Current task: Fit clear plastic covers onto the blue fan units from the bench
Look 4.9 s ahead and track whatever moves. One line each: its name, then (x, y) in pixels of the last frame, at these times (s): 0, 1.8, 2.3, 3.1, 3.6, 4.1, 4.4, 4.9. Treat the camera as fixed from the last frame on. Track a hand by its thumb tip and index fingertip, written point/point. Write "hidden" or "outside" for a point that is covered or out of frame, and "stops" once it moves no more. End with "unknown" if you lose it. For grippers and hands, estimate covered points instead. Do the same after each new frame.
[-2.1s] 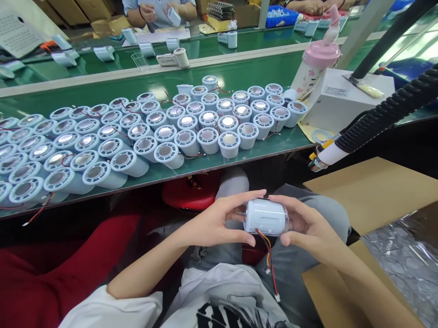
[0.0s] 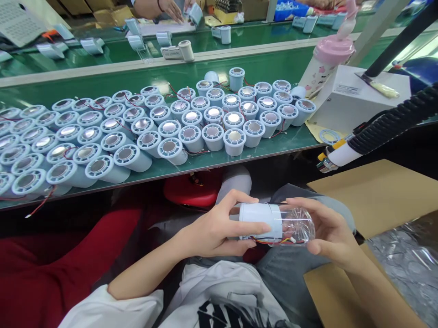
blue fan unit: (172, 151) hidden hidden (149, 170) (244, 229) (263, 221) (259, 215) (262, 222)
clear plastic cover: (293, 225) hidden hidden (277, 222) (274, 208) (269, 220) (264, 214) (266, 221)

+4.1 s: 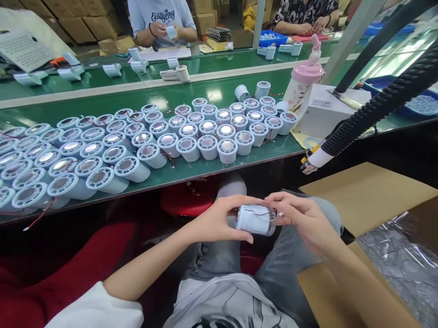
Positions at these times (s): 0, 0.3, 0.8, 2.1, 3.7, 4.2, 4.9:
blue fan unit: (253, 219) (250, 214) (252, 220) (257, 225) hidden hidden (253, 83)
blue fan unit: (242, 93) (242, 93) (242, 93) (242, 93) (242, 93) (280, 36) (246, 200)
clear plastic cover: (260, 220) (255, 215) (257, 220) (262, 226) hidden hidden (253, 83)
left hand: (256, 244)/(263, 202) (252, 228)/(254, 194) (250, 251)/(258, 198) (253, 251)/(264, 208) (246, 70)/(242, 67) (279, 62)/(275, 68) (265, 179)/(263, 189)
right hand: (276, 205)/(273, 218) (263, 234)/(259, 211) (267, 231)/(263, 208) (270, 204)/(263, 238) unknown

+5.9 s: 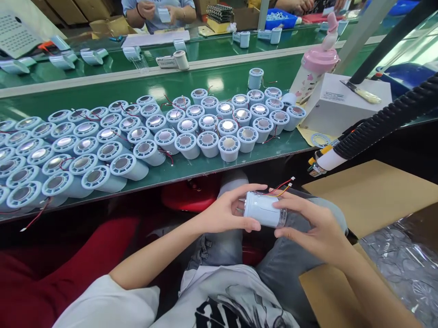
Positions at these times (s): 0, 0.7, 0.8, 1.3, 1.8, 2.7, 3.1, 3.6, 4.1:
blue fan unit: (262, 210) (264, 217) (264, 218) (266, 221) (262, 214) (250, 186) (246, 134) (243, 71) (243, 71)
blue fan unit: (229, 148) (229, 148) (229, 148) (229, 148) (229, 148) (229, 148) (229, 148) (229, 148) (244, 191)
clear plastic cover: (268, 211) (270, 218) (270, 220) (272, 223) (267, 215) (257, 186) (250, 131) (243, 72) (243, 72)
left hand: (262, 233)/(267, 188) (259, 249)/(274, 196) (258, 250)/(275, 199) (256, 253)/(276, 203) (261, 237)/(266, 195) (256, 196)/(261, 183) unknown
right hand: (277, 230)/(273, 207) (282, 225)/(276, 204) (283, 219)/(275, 205) (284, 200)/(274, 220) (286, 219)/(268, 202) (306, 203)/(292, 192) (382, 219)/(379, 235) unknown

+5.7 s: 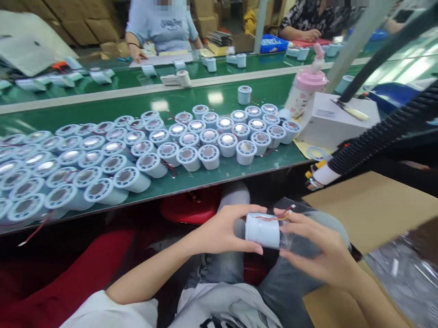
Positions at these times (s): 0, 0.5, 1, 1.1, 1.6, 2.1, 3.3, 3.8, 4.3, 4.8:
blue fan unit: (263, 231) (92, 159) (82, 159) (87, 152) stops
blue fan unit: (209, 156) (209, 156) (209, 156) (209, 156) (220, 175) (251, 227) (263, 224) (264, 229) (266, 231) (268, 235)
clear plastic cover: (281, 233) (289, 225) (297, 218) (293, 219) (282, 228) (278, 214) (268, 227) (269, 230) (272, 233) (273, 236)
left hand: (264, 257)/(269, 212) (106, 164)/(86, 154) (89, 157)/(83, 178) (165, 149)/(153, 155) (222, 182)/(217, 167) (263, 224)/(267, 222) (262, 244)/(269, 209) (260, 257)/(274, 210) (260, 259)/(276, 214) (258, 263)/(278, 218)

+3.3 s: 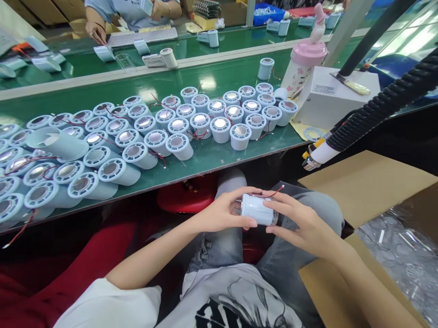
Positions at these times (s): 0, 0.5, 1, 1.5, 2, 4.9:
blue fan unit: (257, 210) (259, 214) (261, 216) (263, 219) (263, 217) (237, 81)
blue fan unit: (180, 146) (180, 146) (180, 146) (180, 146) (180, 146) (194, 164)
clear plastic cover: (263, 211) (265, 215) (267, 218) (269, 220) (268, 218) (237, 82)
left hand: (257, 228)/(263, 194) (256, 241)/(269, 195) (255, 244)/(271, 199) (254, 248)/(272, 202) (260, 241)/(269, 200) (200, 168)/(188, 157)
right hand: (270, 226)/(262, 207) (272, 231)/(270, 206) (276, 218)/(272, 205) (277, 201)/(272, 216) (275, 201)/(269, 232) unknown

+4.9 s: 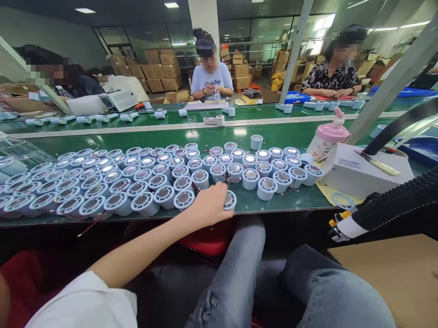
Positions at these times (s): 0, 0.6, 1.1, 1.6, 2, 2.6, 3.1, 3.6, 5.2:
blue fan unit: (228, 200) (279, 273) (286, 269) (288, 267) (290, 271) (292, 278) (293, 280) (287, 269) hidden
clear plastic cover: hidden (303, 263) (295, 277) (291, 272) (295, 276) (298, 283) (298, 285) (293, 274) hidden
left hand: (234, 206)/(225, 194) (290, 271)/(287, 270) (287, 306)/(298, 260) (287, 301)/(294, 248) (283, 308)/(299, 252) (282, 315)/(304, 261) (283, 315)/(304, 263) (285, 299)/(292, 246) unknown

